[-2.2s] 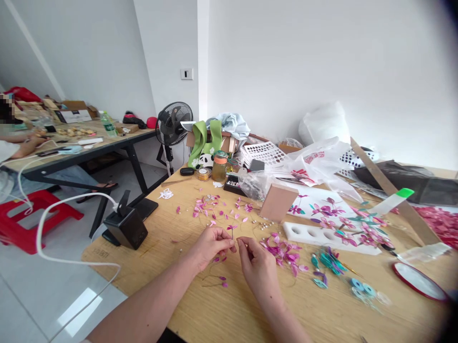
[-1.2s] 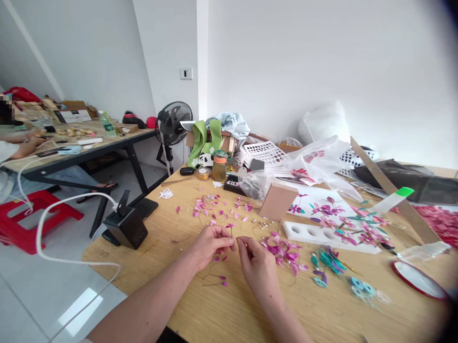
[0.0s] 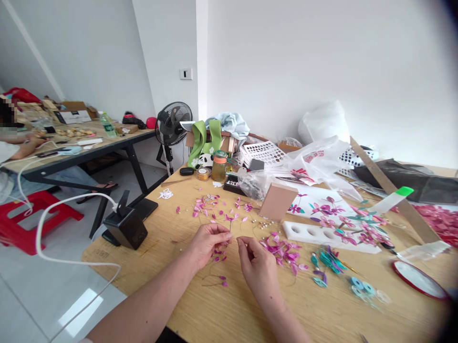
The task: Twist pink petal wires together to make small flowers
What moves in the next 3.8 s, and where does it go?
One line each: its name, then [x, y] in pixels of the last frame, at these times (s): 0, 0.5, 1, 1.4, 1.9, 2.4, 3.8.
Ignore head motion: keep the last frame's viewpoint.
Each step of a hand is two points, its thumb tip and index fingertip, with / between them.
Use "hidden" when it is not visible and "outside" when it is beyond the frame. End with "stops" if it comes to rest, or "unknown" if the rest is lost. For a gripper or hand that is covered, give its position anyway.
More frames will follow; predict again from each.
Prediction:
right hand: [240, 242]/[236, 244] [238, 244]/[233, 245] [240, 243]/[235, 245] [248, 238]/[245, 238] [232, 240]/[223, 255] [244, 235]/[240, 241] [234, 242]/[234, 255]

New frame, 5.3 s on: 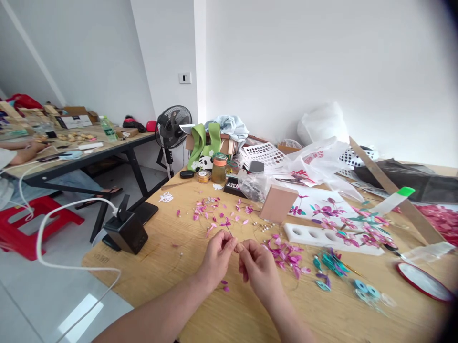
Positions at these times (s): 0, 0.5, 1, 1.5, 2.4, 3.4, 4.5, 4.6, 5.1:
pink petal flower on wire stem: [228, 226] [224, 223] [228, 228] [225, 224] [226, 226] [228, 224] [227, 225] [228, 226] [234, 235]
left hand: [239, 238]/[233, 248] [235, 234]/[230, 246] [236, 240]/[233, 250] [235, 235]/[230, 247] [236, 236]/[230, 247] [235, 233]/[235, 242] [236, 238]/[231, 239] [239, 242]/[233, 241] [244, 251]/[239, 250]
right hand: [236, 245]/[240, 259] [249, 236]/[237, 248] [239, 242]/[241, 254] [246, 241]/[242, 255] [239, 246]/[238, 257] [241, 243]/[240, 255] [284, 242]/[286, 258] [367, 304]/[366, 321] outside

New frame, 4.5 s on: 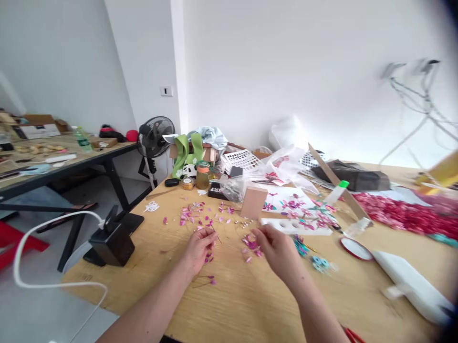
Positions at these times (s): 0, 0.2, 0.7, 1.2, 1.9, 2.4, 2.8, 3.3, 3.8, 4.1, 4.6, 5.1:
pink petal flower on wire stem: [210, 225] [212, 225] [216, 232] [218, 236] [218, 237] [222, 238] [223, 239] [218, 234] [216, 233] [217, 234] [212, 230] [216, 230]
red-handled scissors: [352, 335] [352, 335] outside [310, 337] [225, 305] [226, 302] [227, 304] [245, 311] [299, 334] [291, 302] stops
left hand: [219, 234]/[215, 237] [221, 237]/[216, 238] [225, 244]/[221, 245] [226, 247]/[222, 246] [227, 249]/[223, 250] [229, 252]/[225, 251] [230, 253]/[227, 252] [225, 245]/[221, 248] [225, 243]/[221, 245] [224, 242]/[221, 245] [220, 236]/[215, 243] [218, 234]/[218, 242]
right hand: [255, 231]/[258, 244] [311, 267]/[313, 280] outside unknown

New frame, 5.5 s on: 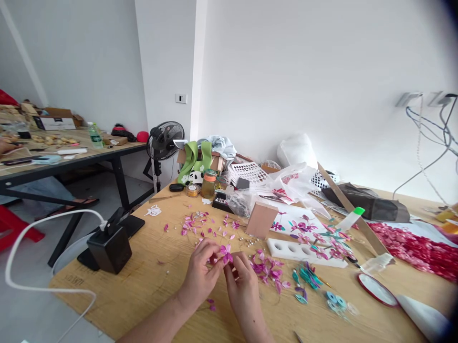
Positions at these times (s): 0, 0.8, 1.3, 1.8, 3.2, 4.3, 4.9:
pink petal flower on wire stem: [226, 254] [226, 255] [228, 261] [227, 260] [235, 277] [232, 270] [227, 258]
left hand: [224, 256]/[225, 259] [223, 258]/[227, 265] [232, 261]/[228, 265] [231, 260]/[227, 265] [240, 279]/[236, 282] [235, 269]/[231, 273] [225, 259]/[224, 266]
right hand: [227, 262]/[224, 271] [230, 258]/[229, 266] [233, 262]/[234, 268] [234, 261]/[234, 269] [234, 261]/[236, 270] [235, 257]/[236, 268] [235, 255]/[236, 260]

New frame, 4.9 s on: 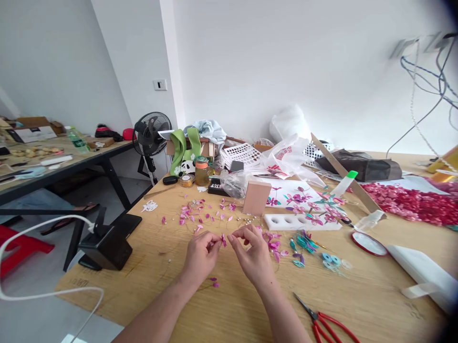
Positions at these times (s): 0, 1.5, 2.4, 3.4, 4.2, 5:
left hand: [222, 241]/[222, 247] [220, 242]/[223, 248] [223, 244]/[227, 248] [230, 246]/[229, 250] [229, 246]/[227, 249] [226, 240]/[223, 243]
right hand: [230, 236]/[233, 240] [226, 240]/[226, 244] [227, 239]/[227, 246] [230, 236]/[231, 247] [229, 236]/[231, 248] [228, 237]/[231, 252]

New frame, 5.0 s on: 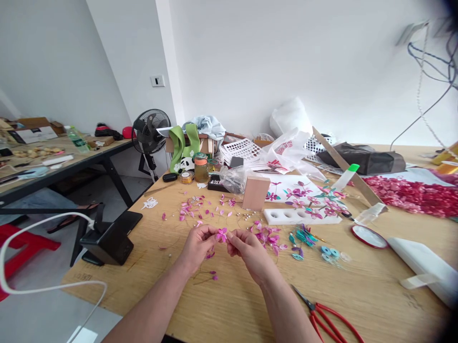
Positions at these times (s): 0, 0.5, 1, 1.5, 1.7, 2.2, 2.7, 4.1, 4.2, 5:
pink petal flower on wire stem: [222, 235] [223, 236] [228, 243] [226, 242] [225, 242] [225, 240] [228, 243] [225, 240] [227, 243] [229, 250]
left hand: [224, 235]/[221, 238] [225, 236]/[223, 238] [227, 244]/[228, 247] [231, 243]/[227, 245] [230, 242]/[226, 244] [230, 241]/[226, 243] [231, 244]/[228, 246] [228, 241]/[227, 242] [229, 243]/[228, 245] [231, 251]/[231, 253]
right hand: [226, 232]/[230, 246] [233, 227]/[227, 226] [228, 234]/[226, 238] [231, 230]/[224, 232] [227, 235]/[221, 237] [229, 236]/[228, 238] [230, 235]/[231, 237] [233, 228]/[229, 239] stops

